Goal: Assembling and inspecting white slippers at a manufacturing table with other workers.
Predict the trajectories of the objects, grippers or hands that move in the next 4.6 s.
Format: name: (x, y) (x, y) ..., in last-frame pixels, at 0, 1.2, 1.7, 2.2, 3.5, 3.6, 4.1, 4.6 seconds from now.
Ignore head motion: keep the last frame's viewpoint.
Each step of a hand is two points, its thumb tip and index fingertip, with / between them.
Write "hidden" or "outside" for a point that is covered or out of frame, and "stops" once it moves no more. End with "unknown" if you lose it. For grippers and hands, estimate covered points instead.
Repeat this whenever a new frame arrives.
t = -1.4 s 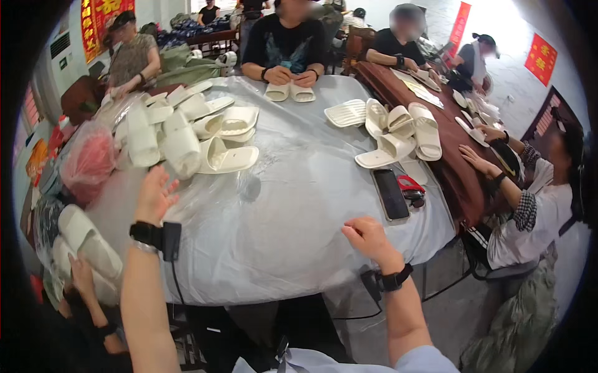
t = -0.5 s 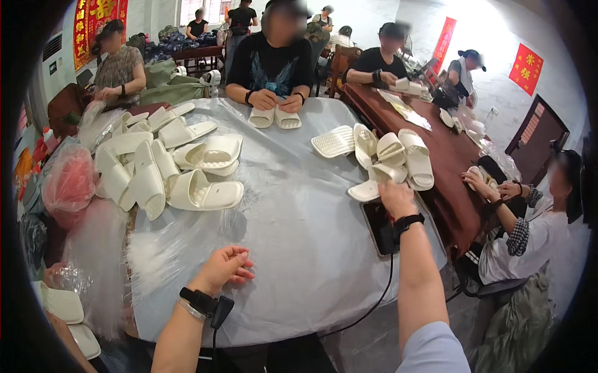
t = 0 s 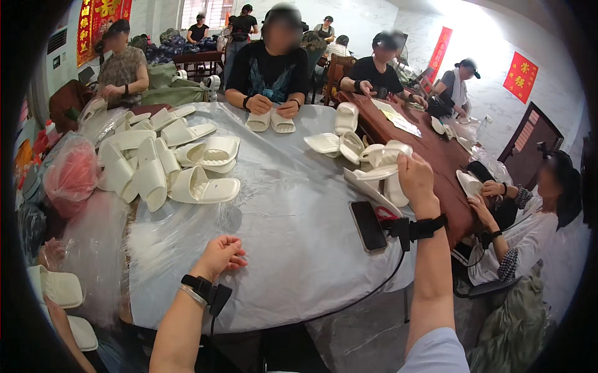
white slide slipper: (372, 188) (256, 270) (256, 267) (237, 280) (243, 291) stops
white slide slipper with size sticker: (383, 159) (293, 260) (305, 253) (292, 271) (285, 276) stops
left hand: (239, 241)/(240, 242) (240, 238)/(257, 227) (243, 261)/(231, 240) (224, 282)/(210, 254) (266, 259)/(269, 252) (268, 259)/(271, 252) (265, 247)/(267, 246) (268, 248)/(268, 251)
right hand: (401, 156)/(403, 164) (318, 265)/(316, 245) (327, 263)/(323, 246) (315, 277)/(313, 268) (272, 258)/(276, 256) (271, 251)/(275, 251) (274, 253)/(271, 249) (275, 254)/(273, 250)

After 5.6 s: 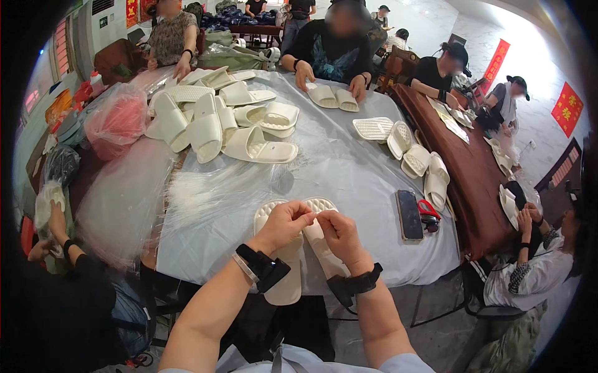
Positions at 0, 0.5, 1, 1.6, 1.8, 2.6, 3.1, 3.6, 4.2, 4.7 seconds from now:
left hand: (312, 215)/(312, 217) (312, 215)/(311, 216) (312, 215)/(312, 218) (312, 215)/(312, 217) (302, 208)/(303, 210) (306, 215)/(306, 219) (294, 210)/(293, 216) (295, 208)/(292, 216) (286, 204)/(284, 211) (289, 205)/(287, 213)

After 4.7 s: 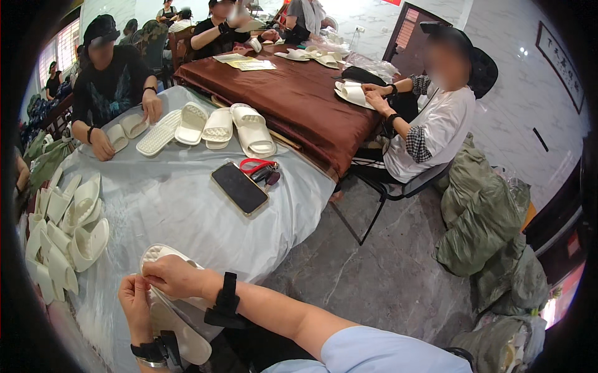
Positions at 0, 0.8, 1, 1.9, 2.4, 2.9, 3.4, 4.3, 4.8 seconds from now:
white slide slipper: (174, 325) (174, 325) (174, 325) (174, 325) (155, 317) (158, 305) (147, 285) (34, 254) (50, 283)
white slide slipper with size sticker: (178, 274) (178, 274) (178, 274) (178, 274) (178, 274) (184, 285) (191, 308) (50, 236) (66, 258)
white slide slipper: (252, 128) (252, 128) (252, 128) (252, 128) (252, 128) (252, 128) (252, 128) (252, 127) (236, 95)
left hand: (136, 276)/(142, 282) (143, 278)/(146, 280) (145, 280)/(146, 278) (145, 273)/(149, 276) (181, 328)/(162, 313) (177, 299)/(156, 291) (165, 307)/(158, 300) (47, 263)/(42, 257) (98, 273)/(88, 257)
right hand: (149, 282)/(153, 279) (150, 280)/(153, 277) (150, 278)/(151, 275) (154, 275)/(159, 272) (150, 273)/(156, 270) (163, 266)/(166, 257) (219, 204)/(232, 198) (251, 148)/(255, 128) (230, 118)/(239, 115)

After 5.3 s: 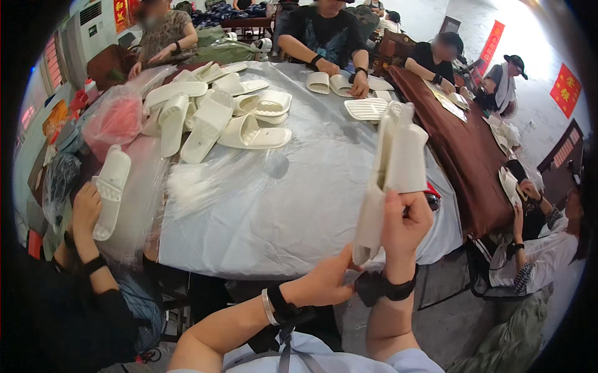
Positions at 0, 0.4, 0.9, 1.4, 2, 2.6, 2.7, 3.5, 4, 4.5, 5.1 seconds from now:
white slide slipper: (406, 168) (388, 179) (428, 191) (365, 210) (342, 215) (329, 223) stops
white slide slipper with size sticker: (376, 191) (351, 206) (373, 218) (288, 224) (301, 232) (284, 232) (284, 232) (284, 232) (284, 232) (284, 232) (287, 236)
thin clear plastic tie: hidden hidden hidden hidden hidden hidden hidden (262, 198) (314, 228) (302, 212) hidden
left hand: (358, 279)/(364, 247) (338, 262)/(339, 245) (323, 263)/(336, 243) (259, 202)/(258, 195) (280, 224)/(269, 200) (259, 205)/(257, 188) (250, 191)/(245, 183) (252, 179)/(255, 184) (325, 219)/(330, 221) (304, 188)/(304, 184) (277, 208)/(272, 193)
right hand: (388, 192)/(391, 205) (370, 212)/(370, 218) (421, 204)/(409, 207) (359, 219)/(363, 218) (357, 225)/(363, 211) (338, 240)/(344, 228) (334, 238)/(340, 225) (297, 242)/(301, 218) (307, 253)/(306, 240) (308, 265)/(307, 263) (339, 259)/(340, 257)

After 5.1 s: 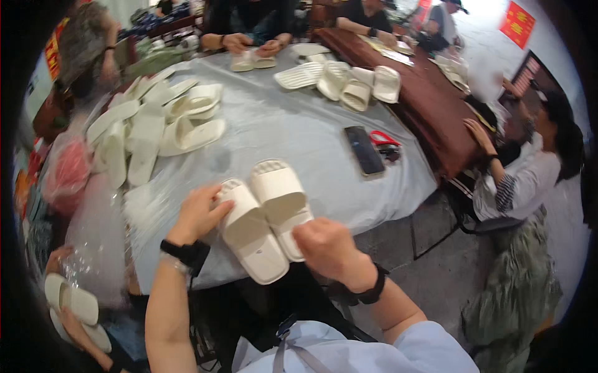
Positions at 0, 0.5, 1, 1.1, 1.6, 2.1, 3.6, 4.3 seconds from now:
white slide slipper with size sticker: (249, 229) (253, 234) (252, 236) (251, 235) (253, 236) (258, 234) (265, 247) (265, 247)
thin clear plastic tie: hidden hidden hidden hidden hidden (235, 206) (290, 182) (275, 183)
left hand: (231, 204)/(222, 190) (236, 204)/(235, 208) (237, 210)/(238, 211) (236, 211)/(236, 212) (238, 213)/(239, 216) (220, 206)/(222, 206) (267, 169)/(267, 170) (272, 180)/(272, 182)
right hand: (307, 239)/(306, 237) (262, 235)/(263, 232) (260, 229)/(265, 228) (258, 227)/(264, 229) (262, 227)/(263, 225) (271, 223)/(274, 220) (321, 199)/(321, 196) (308, 217)/(313, 221)

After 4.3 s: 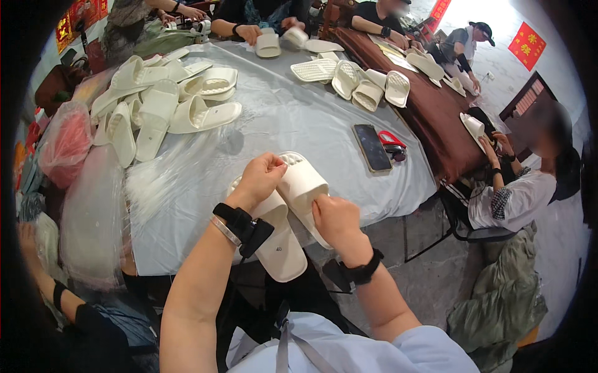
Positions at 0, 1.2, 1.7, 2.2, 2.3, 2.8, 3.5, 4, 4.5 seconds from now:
thin clear plastic tie: (288, 171) (275, 170) (275, 175) (273, 170) (270, 170) (273, 177) (278, 181) stops
left hand: (285, 167)/(284, 169) (272, 166)/(269, 167) (270, 172)/(267, 171) (268, 163)/(265, 164) (265, 164)/(262, 165) (269, 179)/(267, 179) stops
right hand: (317, 206)/(321, 211) (296, 194)/(301, 198) (290, 196)/(297, 200) (288, 195)/(292, 197) (288, 196)/(292, 197) (280, 178)/(276, 177) (286, 181)/(289, 177) (283, 179)/(283, 172) (286, 179)/(284, 173)

